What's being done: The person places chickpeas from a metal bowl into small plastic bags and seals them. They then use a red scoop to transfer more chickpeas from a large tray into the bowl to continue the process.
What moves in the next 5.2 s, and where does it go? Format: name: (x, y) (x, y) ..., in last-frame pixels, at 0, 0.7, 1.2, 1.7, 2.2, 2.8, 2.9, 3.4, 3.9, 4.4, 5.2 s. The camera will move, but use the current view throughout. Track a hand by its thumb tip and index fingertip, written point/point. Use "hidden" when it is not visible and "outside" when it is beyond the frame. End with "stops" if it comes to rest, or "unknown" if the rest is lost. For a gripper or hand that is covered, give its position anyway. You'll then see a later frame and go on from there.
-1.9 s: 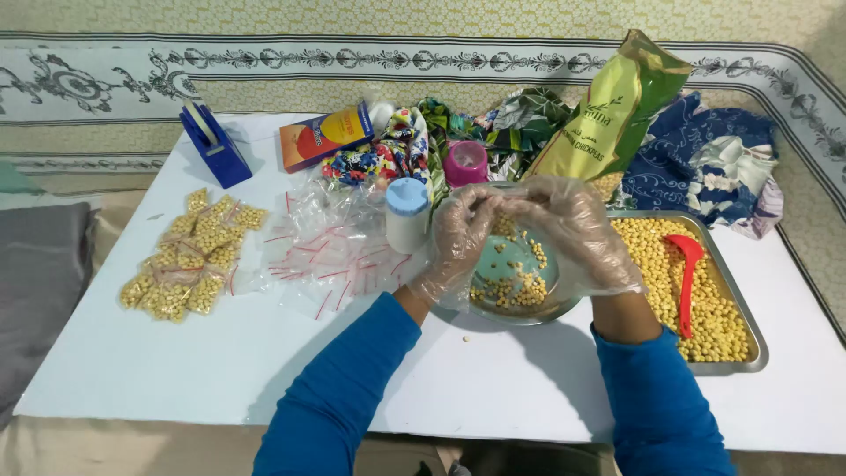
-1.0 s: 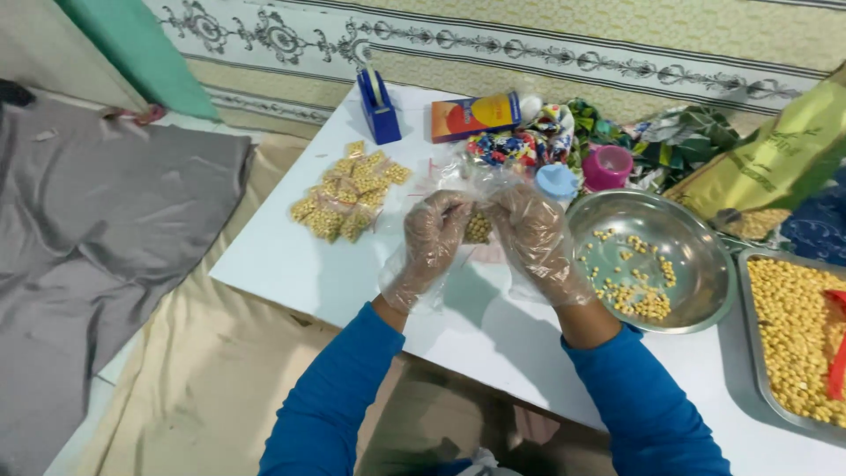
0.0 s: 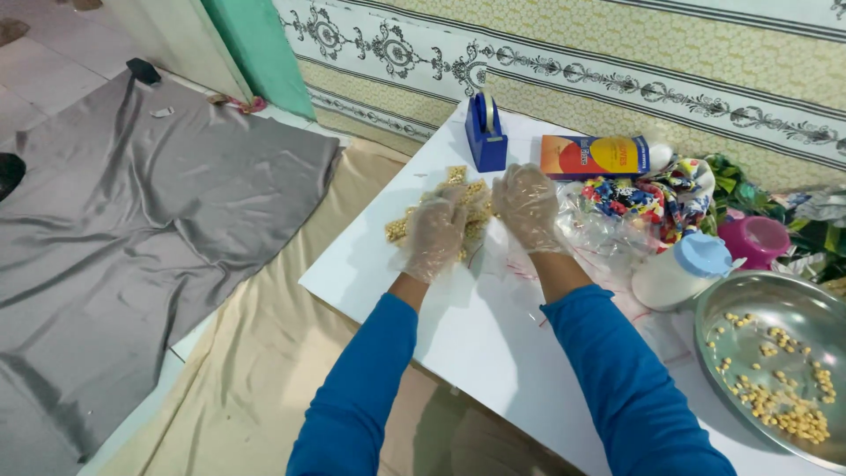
small clear zip bag: hidden hidden hidden (500, 274) (605, 274) outside outside outside outside outside (811, 321)
left hand: (469, 203)/(465, 187) (457, 220)/(459, 207) (501, 273)/(489, 244) (505, 274)/(492, 271) (609, 278)/(601, 241) outside outside outside outside outside outside/(834, 287)
right hand: (498, 178)/(513, 185) (458, 209)/(460, 201) (511, 224)/(504, 207) (500, 270)/(499, 270) (644, 273)/(620, 249) outside outside outside outside outside (772, 365)/(772, 355)

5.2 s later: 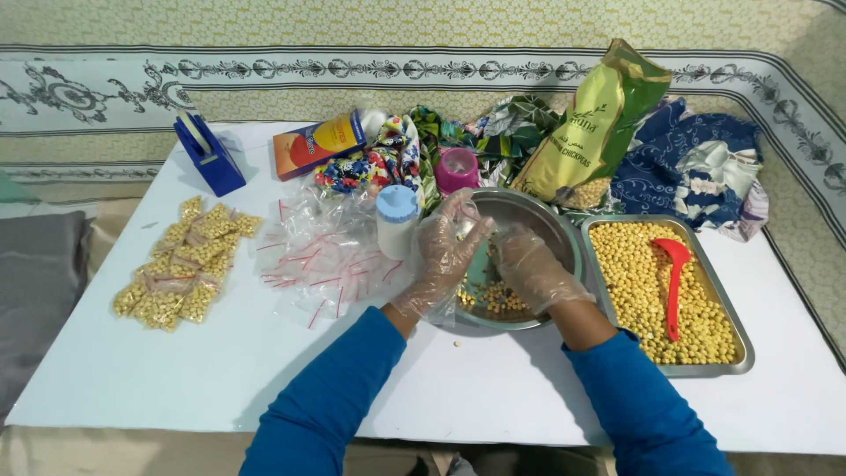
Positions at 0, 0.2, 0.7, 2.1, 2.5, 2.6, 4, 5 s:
small clear zip bag: (465, 222) (463, 223) (464, 224) (486, 241) (481, 238) (480, 239) (459, 228) (472, 231)
left hand: (493, 221)/(470, 190) (493, 221)/(470, 191) (493, 220)/(471, 190) (494, 250)/(474, 243) (500, 247)/(471, 244) (499, 247)/(474, 246) (487, 222)/(477, 206) (499, 228)/(491, 206)
right hand: (499, 257)/(501, 249) (468, 278)/(483, 260) (471, 280)/(477, 271) (493, 226)/(486, 223) (477, 238)/(468, 231) (480, 234)/(469, 225) (472, 282)/(491, 283) (511, 238)/(511, 237)

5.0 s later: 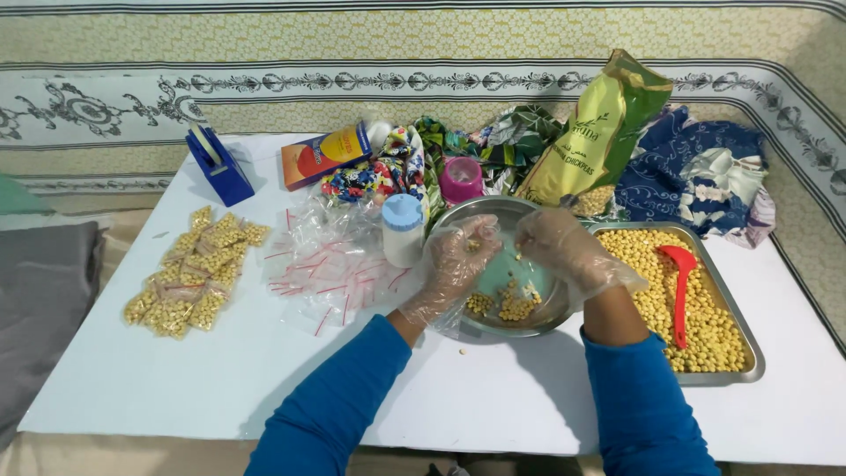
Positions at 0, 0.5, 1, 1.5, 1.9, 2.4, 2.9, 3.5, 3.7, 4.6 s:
small clear zip bag: (475, 242) (486, 252) (485, 252) (474, 241) (469, 239) (469, 242) (480, 250) (478, 254) (477, 252) (456, 228)
left hand: (502, 239)/(494, 217) (512, 258)/(506, 243) (514, 257)/(510, 240) (503, 246)/(493, 222) (498, 237)/(487, 211) (496, 238)/(486, 212) (502, 250)/(500, 237) (509, 244)/(496, 240) (510, 246)/(500, 236) (478, 227)/(461, 197)
right hand: (515, 248)/(515, 247) (503, 251)/(492, 244) (500, 228)/(487, 225) (512, 301)/(517, 283) (457, 319)/(474, 278) (497, 299)/(491, 283) (505, 233)/(495, 223) (474, 237)/(471, 223) (483, 231)/(470, 216) (451, 306)/(462, 286)

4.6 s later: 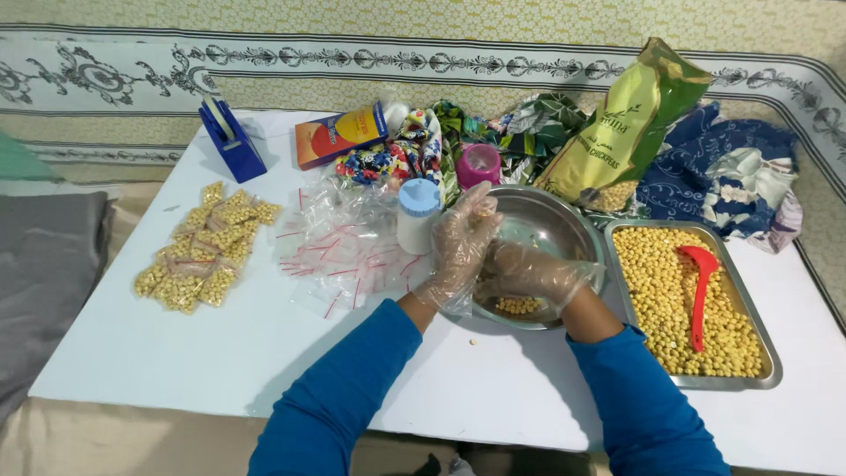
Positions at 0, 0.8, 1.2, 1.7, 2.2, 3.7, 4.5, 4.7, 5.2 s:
small clear zip bag: (477, 217) (478, 220) (482, 223) (494, 235) (496, 239) (501, 238) (478, 216) (477, 216) (485, 219)
left hand: (501, 217)/(484, 185) (504, 222)/(489, 187) (501, 226)/(488, 183) (513, 248)/(505, 195) (527, 244)/(512, 187) (531, 243)/(519, 211) (506, 208)/(488, 194) (503, 209)/(487, 192) (510, 213)/(497, 198)
right hand: (468, 296)/(478, 276) (490, 328)/(508, 279) (500, 291)/(512, 277) (524, 229)/(531, 223) (510, 232)/(500, 218) (503, 226)/(506, 211) (495, 261)/(497, 257) (498, 277)/(503, 267) (506, 286)/(508, 279)

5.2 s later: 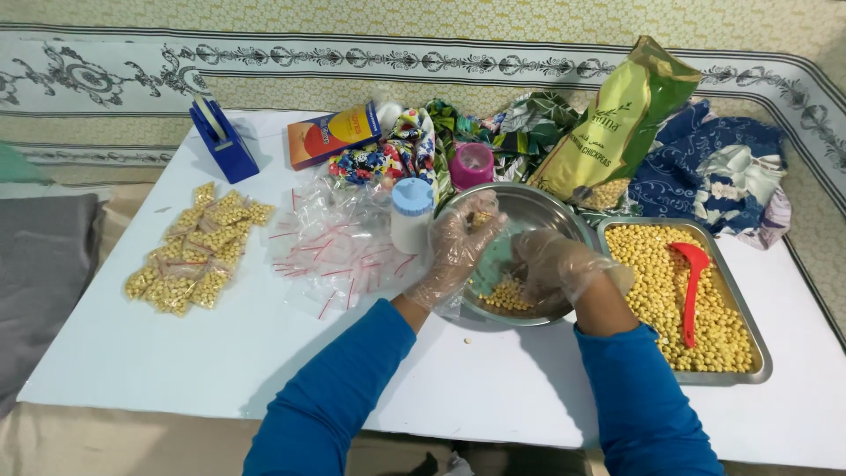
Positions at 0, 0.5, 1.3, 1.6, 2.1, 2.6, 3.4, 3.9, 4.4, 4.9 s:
small clear zip bag: (480, 218) (480, 217) (484, 227) (487, 235) (490, 240) (491, 238) (483, 216) stops
left hand: (505, 212)/(492, 197) (506, 213)/(490, 193) (515, 224)/(500, 201) (514, 233)/(507, 218) (517, 236)/(506, 227) (519, 240)/(506, 221) (504, 216)/(491, 190) (504, 215)/(490, 188) (499, 211)/(484, 185) (506, 216)/(489, 189)
right hand: (502, 284)/(504, 277) (496, 292)/(502, 288) (500, 277)/(511, 274) (523, 236)/(521, 227) (509, 233)/(494, 220) (514, 226)/(498, 209) (527, 277)/(524, 258) (523, 319)/(504, 281) (494, 319)/(477, 273) (487, 304)/(486, 281)

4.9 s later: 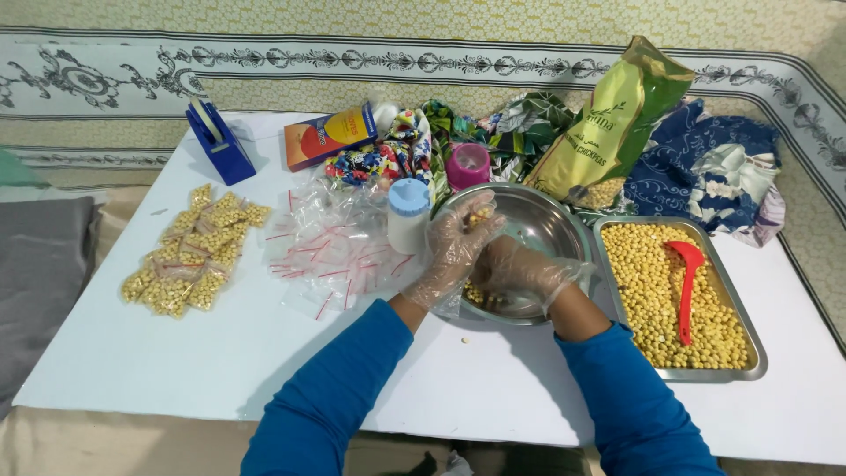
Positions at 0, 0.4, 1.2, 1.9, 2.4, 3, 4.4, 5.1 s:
small clear zip bag: (478, 216) (484, 227) (490, 234) (479, 213) (478, 215) (478, 211) (484, 223) (490, 237)
left hand: (502, 215)/(486, 189) (511, 230)/(496, 198) (518, 241)/(501, 209) (507, 212)/(492, 198) (501, 208)/(486, 198) (502, 206)/(486, 188) (498, 223)/(495, 196) (510, 240)/(505, 215)
right hand: (484, 302)/(483, 279) (522, 231)/(516, 221) (501, 218)/(493, 203) (515, 254)/(503, 244) (483, 298)/(491, 292) (489, 297)/(488, 282) (506, 271)/(514, 268) (498, 243)/(483, 224)

